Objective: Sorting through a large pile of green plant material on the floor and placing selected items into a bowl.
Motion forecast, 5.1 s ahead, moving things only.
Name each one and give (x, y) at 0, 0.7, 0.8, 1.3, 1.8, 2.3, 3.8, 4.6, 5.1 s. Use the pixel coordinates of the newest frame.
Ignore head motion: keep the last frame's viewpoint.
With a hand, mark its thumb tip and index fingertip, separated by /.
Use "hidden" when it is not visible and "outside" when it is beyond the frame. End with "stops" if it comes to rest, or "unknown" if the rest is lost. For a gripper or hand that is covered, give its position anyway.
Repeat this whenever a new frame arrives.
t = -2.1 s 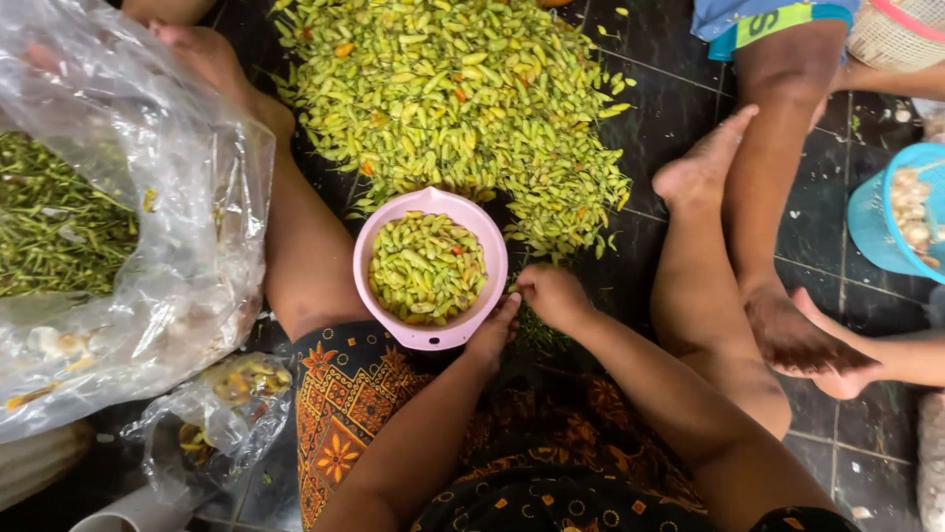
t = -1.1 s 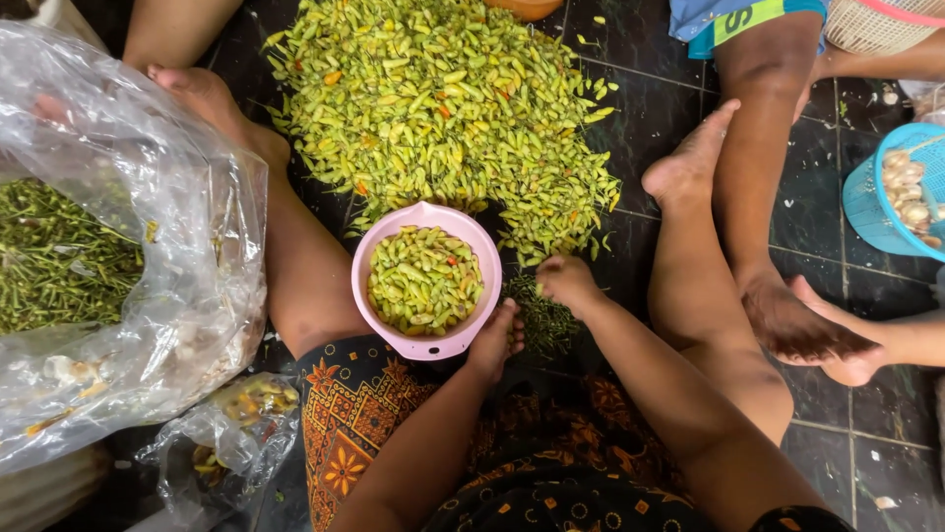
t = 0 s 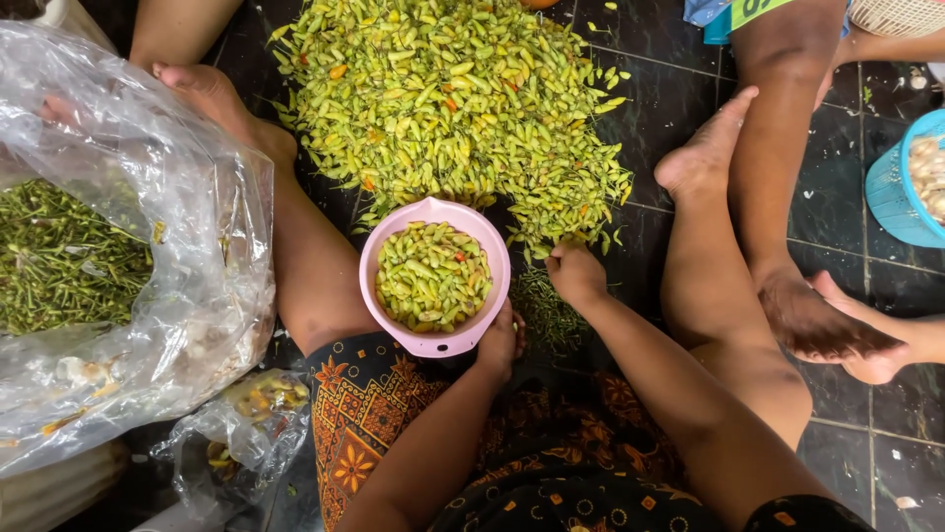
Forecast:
left hand: (503, 298)/(524, 324) (523, 298)/(536, 334) (509, 294)/(526, 325) (503, 291)/(526, 322) (525, 299)/(535, 325) (518, 299)/(533, 327) (526, 307)/(530, 332) (455, 251)/(436, 232) (461, 262)/(438, 258)
right hand: (544, 257)/(553, 257) (539, 343)/(536, 345) (539, 356)/(534, 359) (534, 258)/(537, 249) (526, 320)/(529, 316) (560, 256)/(561, 242) (535, 322)/(533, 321) (544, 255)/(547, 245) (540, 297)/(543, 297)

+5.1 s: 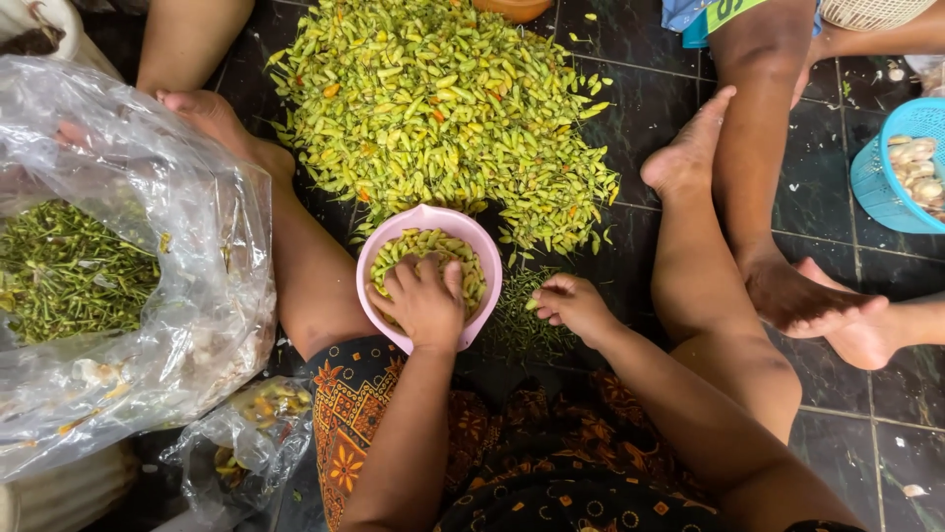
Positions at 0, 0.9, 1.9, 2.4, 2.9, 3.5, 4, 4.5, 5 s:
small green chili pepper: (533, 304) (541, 331) hidden hidden hidden hidden hidden hidden hidden
handful of green chili peppers: hidden hidden hidden hidden hidden hidden (537, 308) (532, 318) (522, 329)
left hand: (455, 264)/(432, 261) (534, 303)/(550, 325) (519, 311)/(521, 313) (503, 293)/(515, 322) (502, 289)/(515, 311) (525, 299)/(532, 310) (536, 302)/(533, 305) (530, 298)/(526, 314) (527, 307)/(529, 312)
right hand: (534, 296)/(537, 296) (530, 272)/(516, 263) (518, 307)/(526, 319) (518, 256)/(518, 249) (517, 313)/(517, 309) (575, 264)/(558, 243) (539, 311)/(537, 305) (545, 320)/(552, 328) (573, 245)/(580, 223)

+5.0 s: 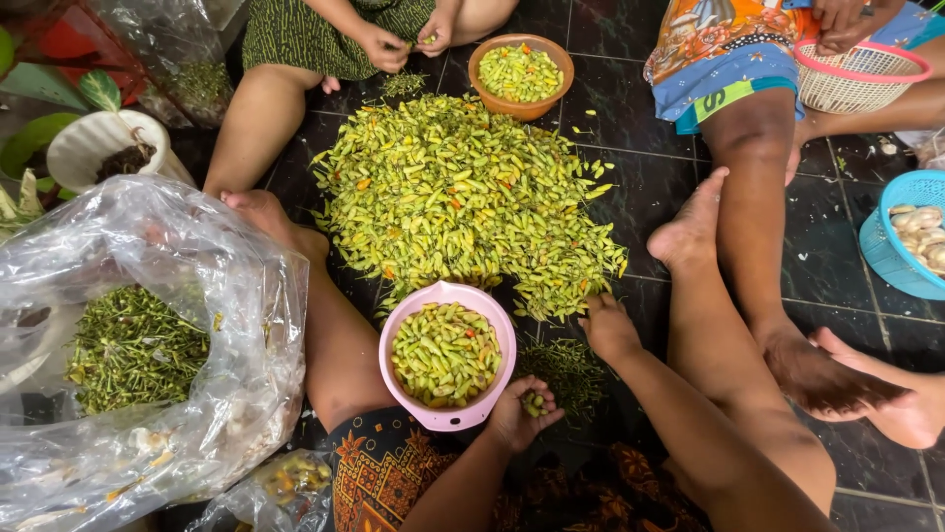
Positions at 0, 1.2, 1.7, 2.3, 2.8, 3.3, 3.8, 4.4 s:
handful of green chili peppers: (533, 403) (542, 397) (534, 408) (539, 399) (544, 400) (548, 400) (553, 400) hidden
left hand: (538, 381)/(540, 387) (539, 380)/(544, 387) (534, 380)/(549, 393) (560, 395)/(554, 393) (554, 397)/(553, 397) (560, 406)/(554, 415) (562, 409)/(568, 405) (549, 386)/(549, 391)
right hand: (581, 319)/(587, 298) (551, 402)/(552, 411) (581, 328)/(597, 326) (549, 378)/(553, 387) (590, 339)/(585, 343) (540, 386)/(548, 391) (604, 334)/(611, 330) (546, 379)/(543, 378)

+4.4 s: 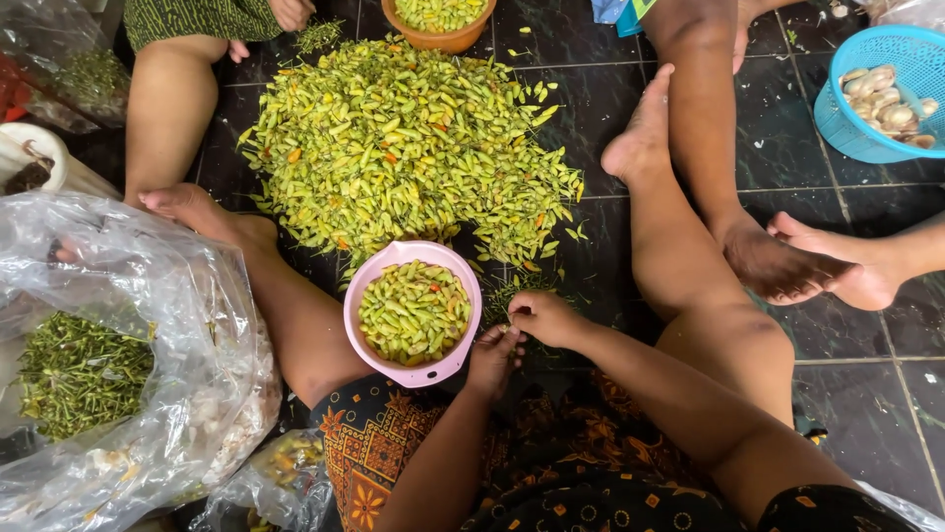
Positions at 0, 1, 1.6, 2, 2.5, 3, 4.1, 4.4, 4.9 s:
left hand: (518, 324)/(520, 329) (520, 327)/(516, 327) (516, 330)/(515, 325) (514, 324)/(512, 330) (532, 346)/(524, 348) (442, 310)/(417, 291) (520, 343)/(519, 338) (535, 342)/(524, 336) (535, 345)/(536, 338)
right hand: (511, 318)/(509, 318) (523, 323)/(517, 315) (530, 289)/(533, 295) (523, 274)/(532, 274) (518, 333)/(521, 333) (539, 283)/(548, 274) (549, 299)/(543, 294) (519, 326)/(521, 323) (542, 260)/(544, 246)

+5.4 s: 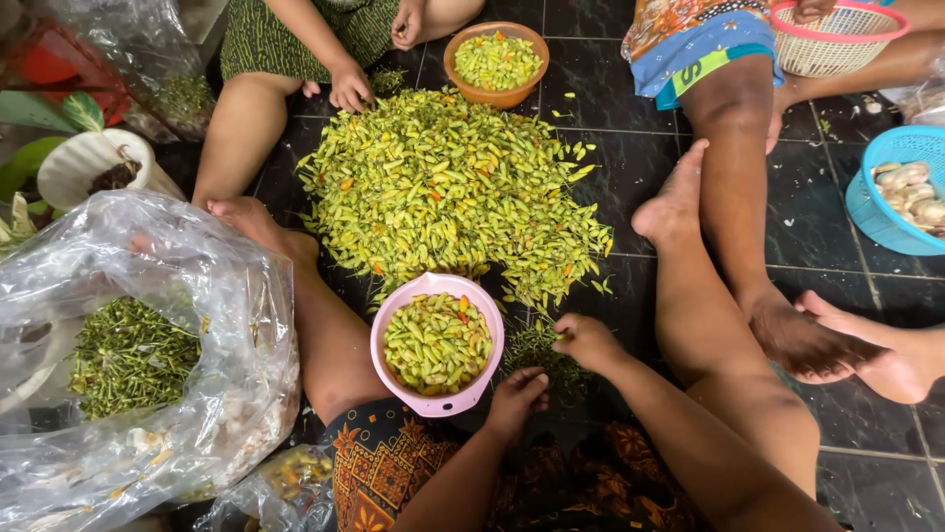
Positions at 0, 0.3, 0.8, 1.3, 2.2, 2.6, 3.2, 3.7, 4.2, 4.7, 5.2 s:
handful of green chili peppers: hidden hidden (538, 377) hidden hidden (529, 377) (527, 380) (526, 383) (527, 391) (520, 396) (514, 400)
left hand: (546, 378)/(545, 371) (538, 375)/(532, 372) (542, 382)/(547, 374) (534, 377)/(534, 371) (529, 377)/(526, 375) (526, 378)/(525, 376) (525, 359)/(524, 367) (524, 368)/(522, 369) (529, 369)/(531, 367) (538, 384)/(531, 379) (538, 393)/(528, 388)
right hand: (552, 345)/(552, 329) (523, 364)/(520, 370) (554, 333)/(557, 314) (570, 334)/(558, 313) (528, 384)/(528, 373) (545, 352)/(545, 350) (536, 360)/(541, 357) (547, 333)/(545, 338) (533, 326)/(540, 325) (543, 390)/(540, 372) (548, 387)/(551, 386)

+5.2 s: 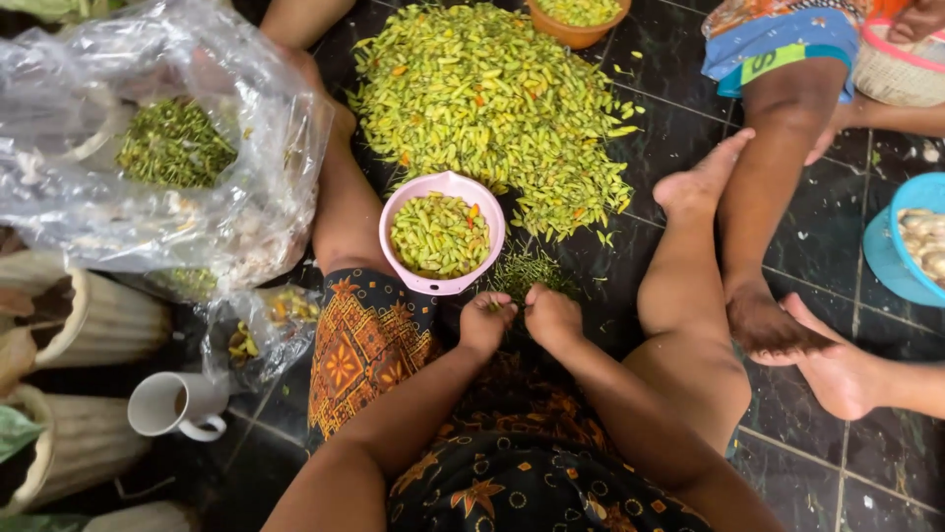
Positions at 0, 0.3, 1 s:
left hand: (517, 307)/(509, 301) (452, 229)/(438, 228) (435, 217)/(416, 212)
right hand: (527, 304)/(530, 305) (545, 299)/(551, 295) (530, 302)/(535, 309)

